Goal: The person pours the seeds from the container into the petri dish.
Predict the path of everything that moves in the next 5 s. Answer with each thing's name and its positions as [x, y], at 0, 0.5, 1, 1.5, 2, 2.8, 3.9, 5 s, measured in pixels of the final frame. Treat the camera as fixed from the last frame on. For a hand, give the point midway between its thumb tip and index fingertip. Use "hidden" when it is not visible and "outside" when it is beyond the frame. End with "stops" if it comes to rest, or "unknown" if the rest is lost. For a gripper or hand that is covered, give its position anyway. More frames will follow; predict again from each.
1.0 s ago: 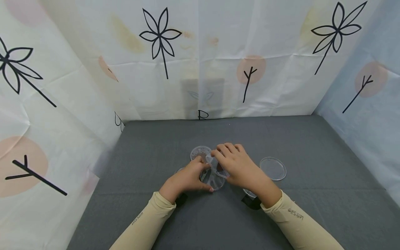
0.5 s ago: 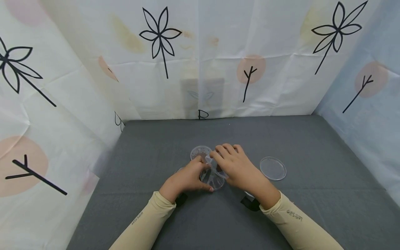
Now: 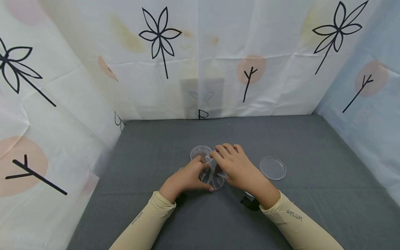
clear square plastic seed container: [217, 165] [217, 165] [217, 166] [217, 166] [216, 166] [217, 166] [220, 165] [245, 143]
right hand: [218, 166] [217, 166] [217, 167] [217, 167] [217, 167] [217, 167] [219, 165] [249, 141]

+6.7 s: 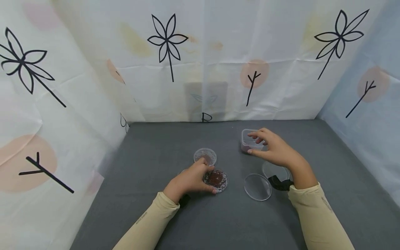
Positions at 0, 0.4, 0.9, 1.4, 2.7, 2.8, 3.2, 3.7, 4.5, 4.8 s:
clear round petri dish lid: [258, 187] [258, 187] [258, 187] [258, 187] [250, 184] [250, 182] [248, 178] [236, 177] [219, 179] [217, 179]
right hand: [248, 144] [241, 165] [251, 173] [256, 186] [251, 182] [251, 181] [244, 176] [232, 180] [218, 185] [216, 184]

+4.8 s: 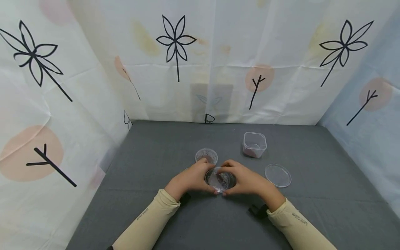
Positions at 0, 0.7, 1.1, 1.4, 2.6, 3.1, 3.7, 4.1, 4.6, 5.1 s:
clear square plastic seed container: [254, 144] [254, 144] [254, 144] [254, 144] [254, 144] [254, 144] [254, 144] [253, 144] [252, 146] [245, 140]
left hand: [216, 180] [215, 182] [215, 182] [214, 179] [194, 176] [191, 176] [189, 178] stops
right hand: [219, 185] [217, 186] [216, 186] [216, 186] [216, 186] [229, 174] [256, 140] [256, 139] [256, 144] [249, 139]

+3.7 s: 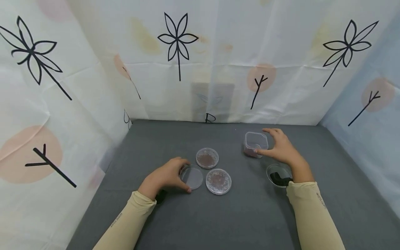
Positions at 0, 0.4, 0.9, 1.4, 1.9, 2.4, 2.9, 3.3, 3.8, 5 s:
clear square plastic seed container: [256, 144] [255, 144] [254, 147] [247, 140] [230, 144] [212, 156] [205, 161] [203, 164] [201, 166] [200, 167]
right hand: [258, 141] [258, 140] [258, 144] [251, 139] [233, 144] [215, 156] [207, 163] [203, 165] [201, 168] [197, 171]

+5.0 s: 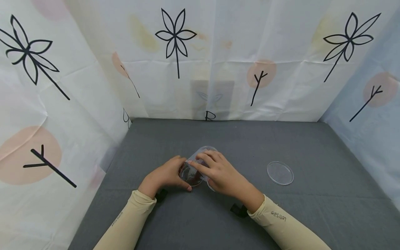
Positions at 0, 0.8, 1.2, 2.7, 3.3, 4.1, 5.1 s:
clear square plastic seed container: [200, 165] [200, 165] [201, 164] [247, 141] stops
right hand: [197, 169] [197, 169] [201, 166] [253, 136] [254, 138] [271, 159] [283, 171]

